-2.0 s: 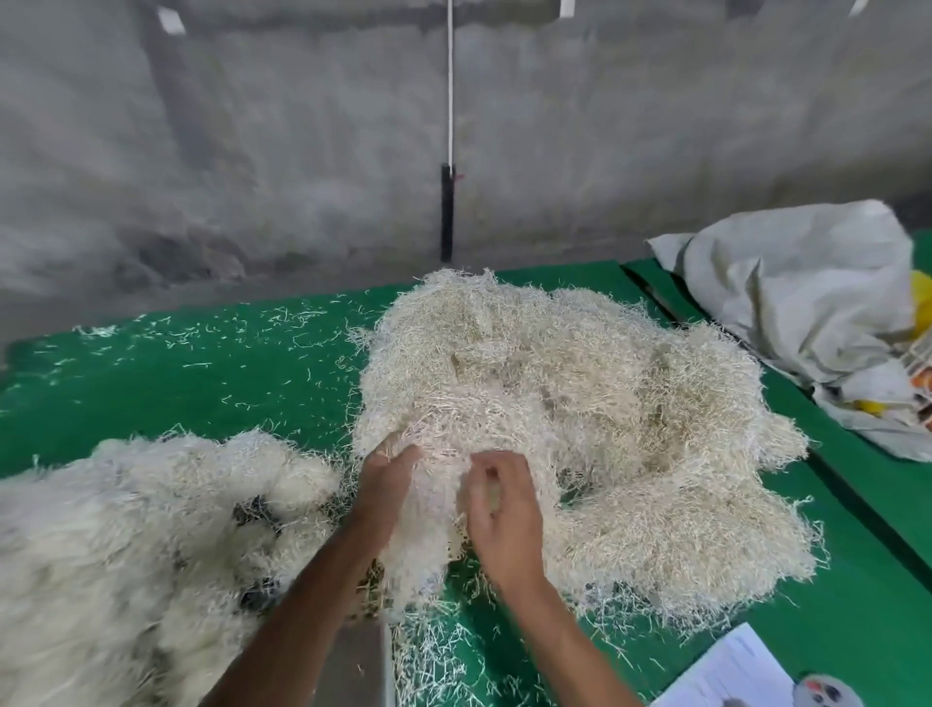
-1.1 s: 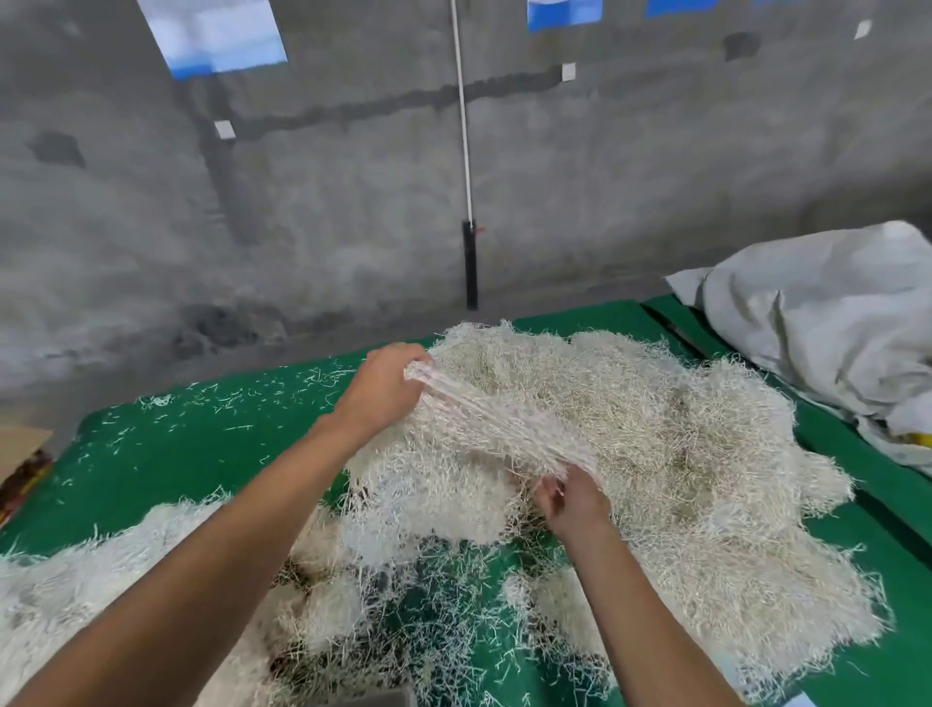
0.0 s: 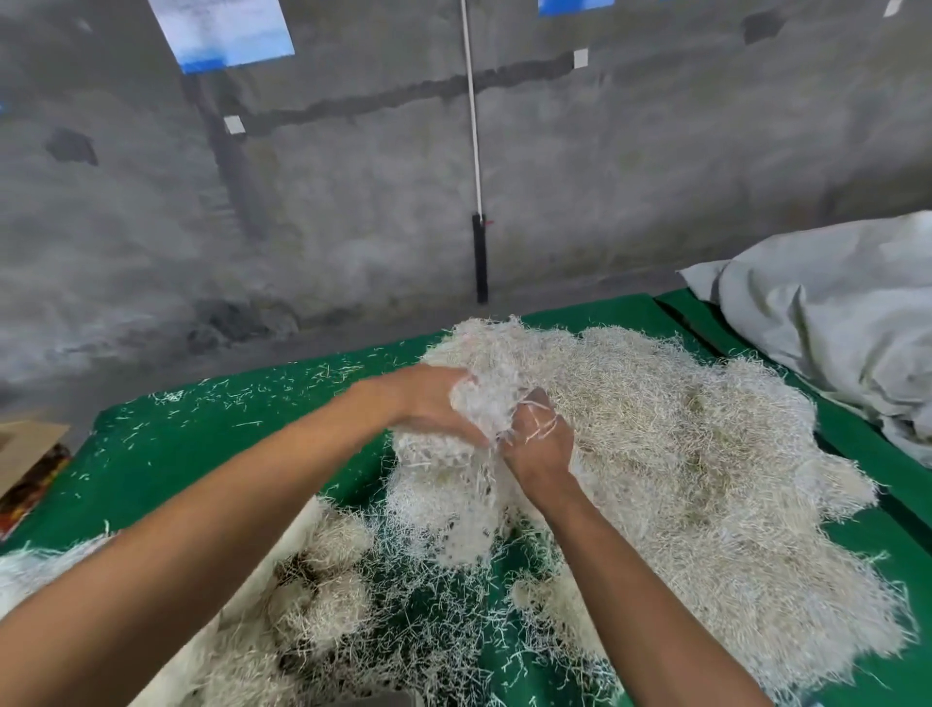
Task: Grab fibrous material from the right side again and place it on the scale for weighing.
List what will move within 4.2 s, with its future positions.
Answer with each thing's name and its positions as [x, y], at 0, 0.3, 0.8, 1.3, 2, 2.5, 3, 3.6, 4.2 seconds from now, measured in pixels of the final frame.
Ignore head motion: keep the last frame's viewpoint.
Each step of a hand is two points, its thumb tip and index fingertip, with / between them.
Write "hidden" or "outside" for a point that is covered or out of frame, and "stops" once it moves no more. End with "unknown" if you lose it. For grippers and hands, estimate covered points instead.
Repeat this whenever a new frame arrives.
clump of pale shredded fibers: [481, 401] [459, 390] [410, 361] [356, 564] outside outside outside outside outside
left hand: [491, 449]/[470, 386] [416, 380]/[422, 367] [382, 386]/[390, 383] [335, 570]/[329, 527] outside outside outside outside outside
right hand: [515, 416]/[499, 412] [523, 439]/[537, 409] [472, 432]/[500, 397] [351, 537]/[409, 492] outside outside/[396, 666] outside outside outside

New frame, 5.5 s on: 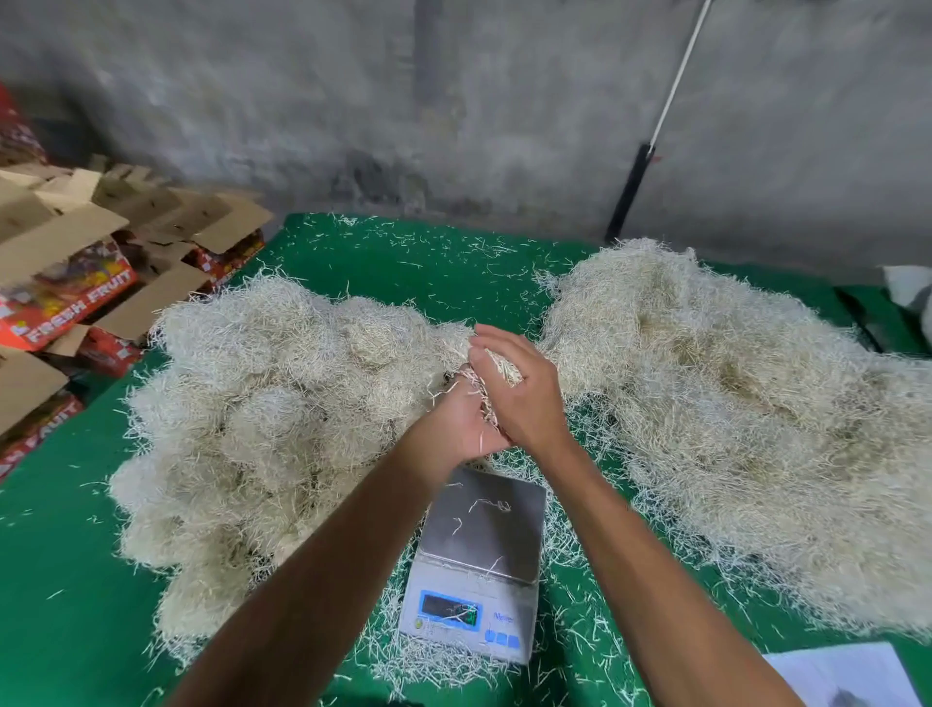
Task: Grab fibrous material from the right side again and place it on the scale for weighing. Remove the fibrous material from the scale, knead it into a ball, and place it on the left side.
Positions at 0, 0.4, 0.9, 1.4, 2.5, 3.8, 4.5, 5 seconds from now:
clump of pale shredded fibers: [488, 379] [452, 369] [392, 368] [326, 363] hidden hidden hidden hidden
clump of pale shredded fibers: hidden hidden hidden hidden hidden [544, 269] [535, 295] [510, 310]
left hand: [480, 369]/[509, 374] [434, 356]/[451, 351] [377, 323]/[410, 345] [272, 287]/[284, 292] [617, 364]/[601, 352] [502, 248]/[509, 275] [553, 250]/[515, 276] [508, 314]/[472, 302]
right hand: [479, 352]/[472, 337] [446, 354]/[439, 333] [378, 338]/[382, 347] [328, 346]/[348, 347] [624, 392]/[651, 368] [561, 364]/[588, 346] [651, 363]/[648, 363] [741, 331]/[724, 335]

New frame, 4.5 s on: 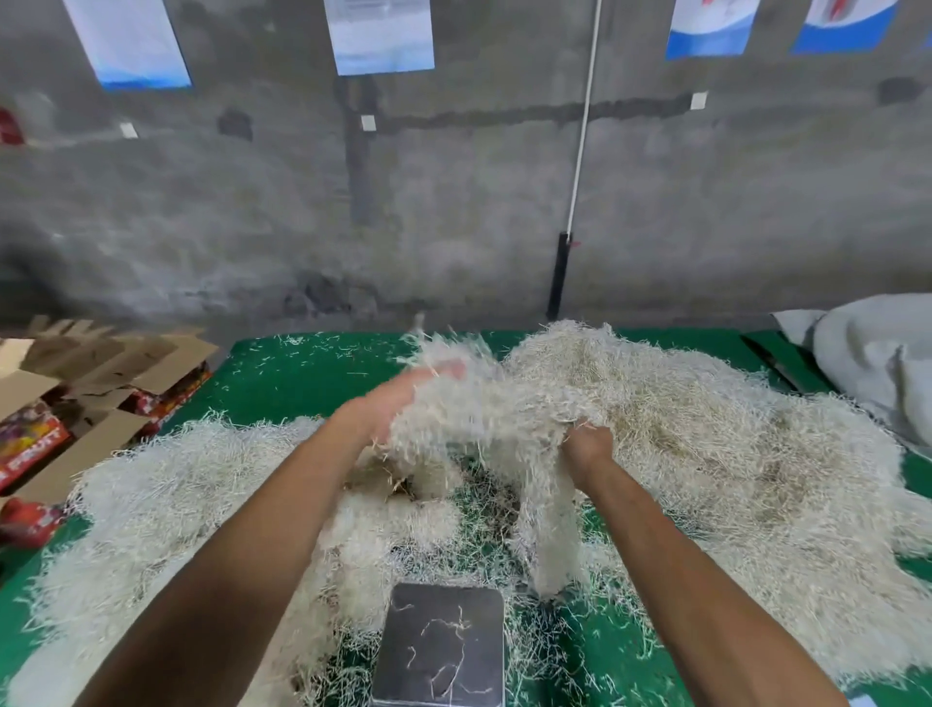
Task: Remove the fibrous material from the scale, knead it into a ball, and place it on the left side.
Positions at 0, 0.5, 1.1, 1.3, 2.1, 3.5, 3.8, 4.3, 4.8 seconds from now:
clump of pale shredded fibers: [451, 401] [432, 417] [497, 381] [469, 346] [443, 316] [466, 484] [419, 592] [419, 623] [434, 624]
left hand: [450, 365]/[431, 386] [434, 420]/[400, 412] [491, 372]/[454, 359] [464, 332]/[445, 338] [424, 304]/[453, 300] [405, 522]/[403, 514] [400, 605]/[398, 598] [382, 652]/[378, 606] [365, 628]/[366, 611]
right hand: [571, 446]/[572, 445] [637, 405]/[630, 408] [532, 420]/[552, 392] [569, 438]/[575, 445] [556, 468]/[556, 480] [463, 468]/[493, 459] [414, 610]/[430, 564] [422, 648]/[449, 586] [454, 609]/[493, 572]

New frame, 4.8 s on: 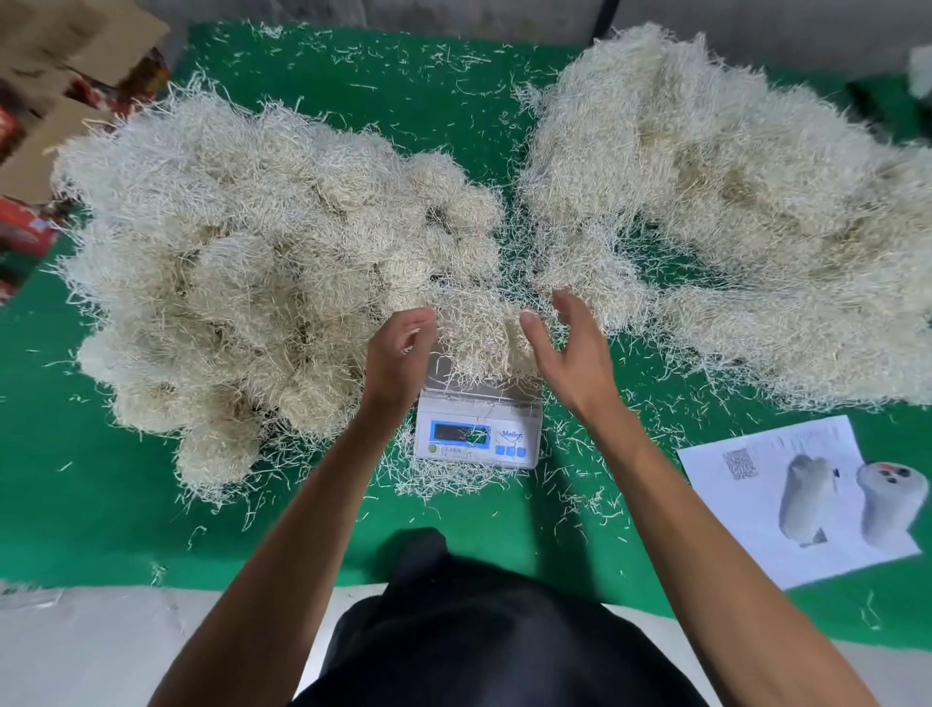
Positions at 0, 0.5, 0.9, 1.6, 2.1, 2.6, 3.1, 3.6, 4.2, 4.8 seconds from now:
clump of pale shredded fibers: [478, 335] [478, 335] [478, 335] [478, 335] [481, 258] [511, 191] [522, 164] [494, 168] [534, 211] [495, 334]
left hand: [428, 326]/[426, 314] [424, 328]/[430, 322] [430, 355]/[435, 352] [439, 300]/[417, 313] [485, 246]/[443, 244] [510, 161]/[451, 152] [532, 134]/[469, 121] [491, 128]/[421, 140] [541, 194]/[491, 169] [492, 345]/[469, 297]
right hand: [525, 312]/[556, 290] [550, 339]/[535, 344] [487, 430]/[473, 431] [560, 328]/[553, 330] [506, 277]/[494, 280] [595, 135]/[589, 141] [573, 123]/[557, 167] [652, 137]/[641, 142] [593, 157]/[583, 165] [536, 304]/[532, 322]

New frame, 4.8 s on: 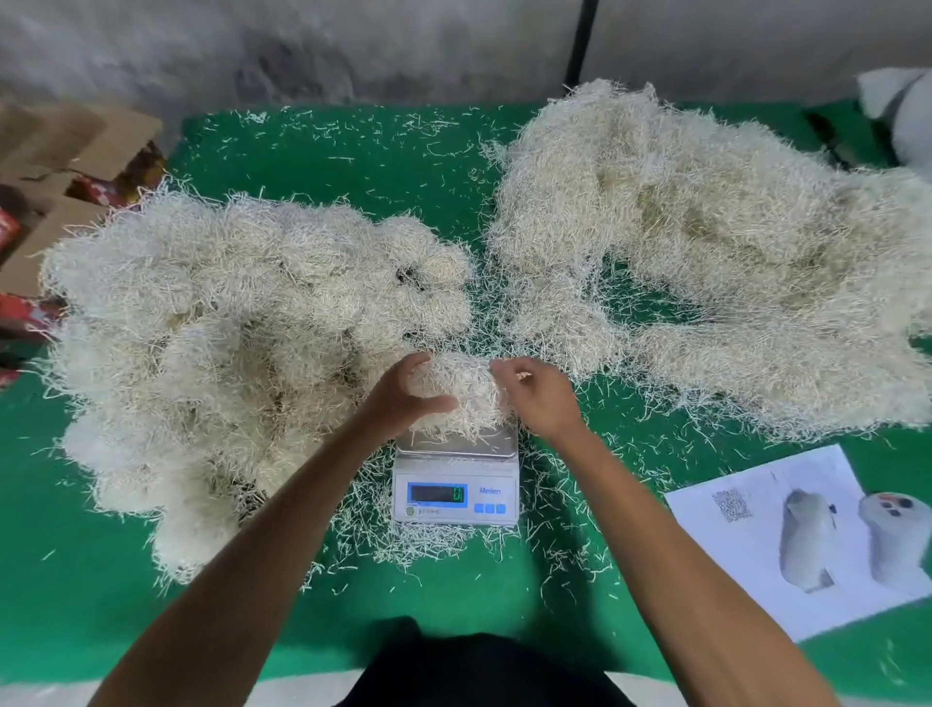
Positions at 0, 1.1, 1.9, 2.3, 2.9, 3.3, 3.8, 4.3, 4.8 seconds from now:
clump of pale shredded fibers: [460, 394] [456, 397] [455, 291] [471, 291] [463, 296] [460, 307] [428, 307] [420, 305] [432, 336]
left hand: [457, 406]/[433, 358] [426, 377]/[404, 352] [454, 281]/[419, 291] [477, 262]/[477, 278] [462, 289]/[462, 295] [471, 264]/[475, 284] [421, 276]/[435, 289] [407, 272]/[421, 283] [458, 322]/[438, 324]
right hand: [495, 362]/[497, 378] [525, 372]/[514, 377] [498, 250]/[500, 270] [497, 254]/[489, 272] [562, 237]/[552, 234] [491, 266]/[491, 268] [590, 249]/[616, 228] [566, 281]/[553, 279] [562, 302]/[562, 272]

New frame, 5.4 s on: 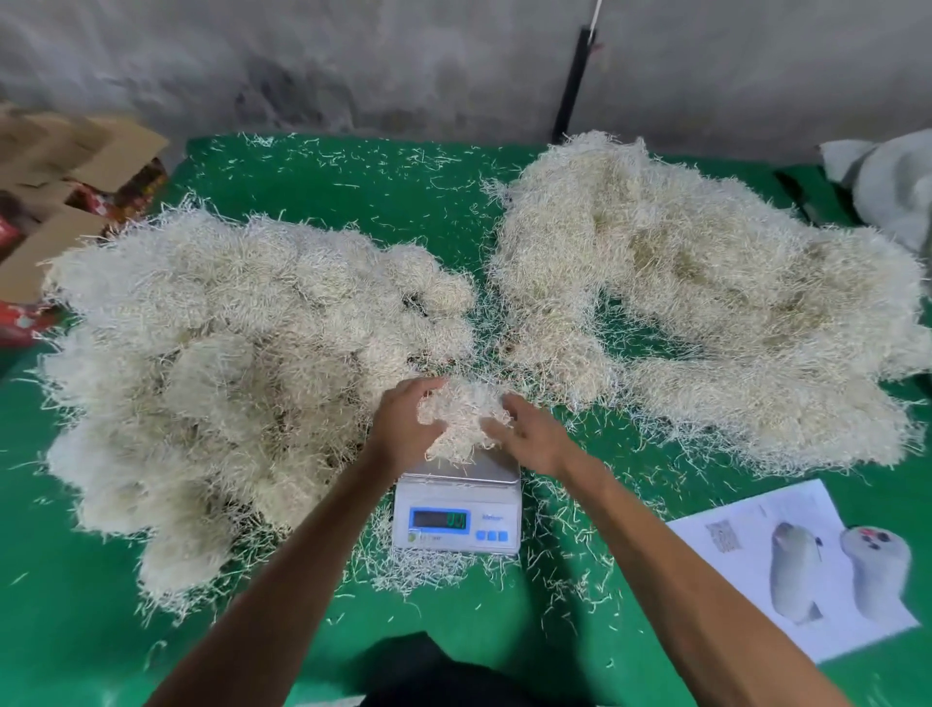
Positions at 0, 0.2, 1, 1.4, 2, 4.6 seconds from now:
clump of pale shredded fibers: [463, 417] [465, 422] [465, 423] [460, 422] [454, 386] [418, 418]
left hand: [446, 426]/[440, 382] [451, 431]/[436, 386] [417, 412]/[405, 391] [421, 395]/[407, 382] [465, 355]/[439, 370] [410, 376]/[417, 389]
right hand: [484, 419]/[499, 396] [508, 402]/[516, 400] [548, 390]/[536, 401] [514, 376]/[500, 393] [493, 331]/[485, 330] [563, 388]/[580, 376]

